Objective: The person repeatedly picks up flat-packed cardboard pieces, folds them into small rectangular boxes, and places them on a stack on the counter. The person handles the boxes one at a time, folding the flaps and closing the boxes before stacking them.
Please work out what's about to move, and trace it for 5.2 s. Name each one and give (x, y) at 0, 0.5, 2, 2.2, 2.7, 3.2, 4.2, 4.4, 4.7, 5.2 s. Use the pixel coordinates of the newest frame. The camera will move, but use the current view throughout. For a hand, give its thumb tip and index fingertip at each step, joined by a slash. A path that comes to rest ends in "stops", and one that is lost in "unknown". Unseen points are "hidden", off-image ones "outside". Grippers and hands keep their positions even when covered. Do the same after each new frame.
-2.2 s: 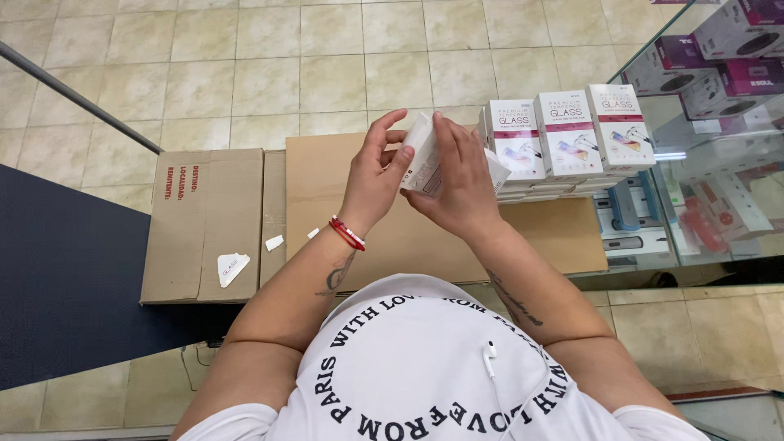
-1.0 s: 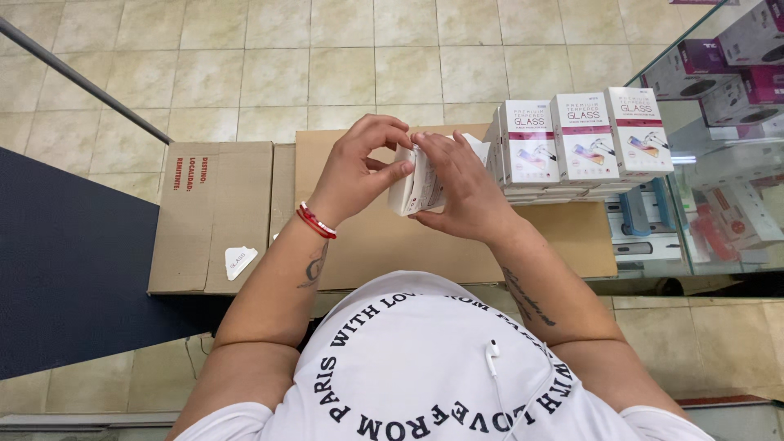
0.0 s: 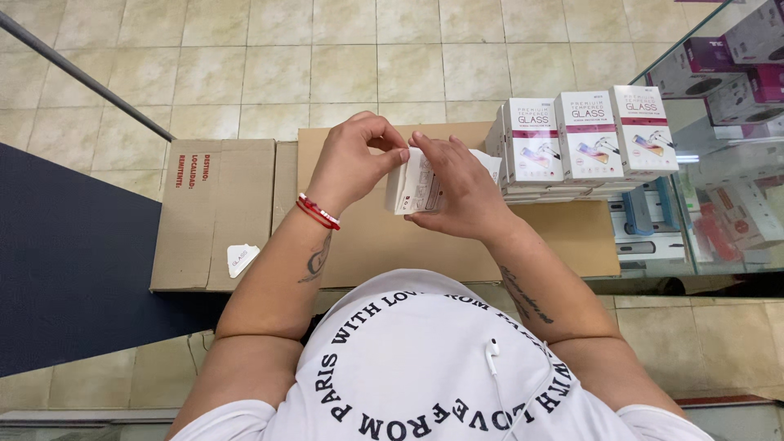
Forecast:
white tempered glass screen protector box: (425, 179) (428, 174) (412, 161) (412, 166) (412, 161) (418, 178) (429, 186) (428, 186) (424, 179) (431, 159)
left hand: (401, 156)/(404, 146) (420, 164)/(410, 131) (395, 132)/(397, 111) (389, 127)/(398, 120) (406, 138)/(402, 126) (412, 173)/(411, 144) (433, 188)/(435, 144) (433, 182)/(428, 133) (437, 178)/(419, 148) (432, 198)/(434, 140)
right hand: (412, 217)/(415, 135) (417, 210)/(428, 124) (430, 171)/(443, 133) (426, 177)/(437, 146) (418, 190)/(435, 159) (396, 226)/(419, 148) (412, 225)/(435, 171) (407, 226)/(434, 173) (401, 220)/(434, 177) (415, 191)/(444, 166)

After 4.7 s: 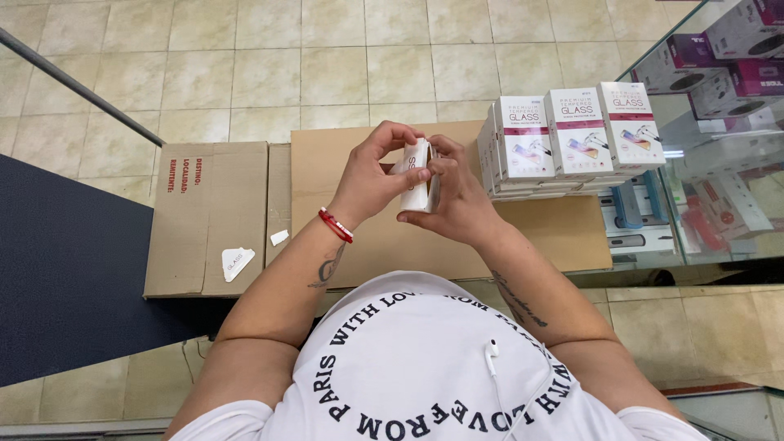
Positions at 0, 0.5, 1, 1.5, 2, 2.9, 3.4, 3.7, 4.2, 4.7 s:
white tempered glass screen protector box: (419, 175) (426, 155) (425, 160) (423, 156) (419, 158) (449, 138) (454, 133) (477, 129) (543, 126) (558, 126)
left hand: (431, 174)/(413, 145) (427, 194)/(428, 137) (429, 198)/(422, 146) (415, 172)/(420, 139) (407, 169)/(393, 131) (401, 134)/(395, 105) (435, 164)/(415, 135) (450, 154)/(437, 134) (512, 135)/(492, 118) (520, 132)/(503, 125)
right hand: (397, 217)/(429, 173) (410, 188)/(438, 162) (410, 198)/(429, 159) (406, 185)/(426, 136) (402, 193)/(411, 139) (443, 193)/(451, 148) (442, 187)/(457, 142) (458, 189)/(481, 146) (595, 173)/(620, 147) (596, 172)/(603, 150)

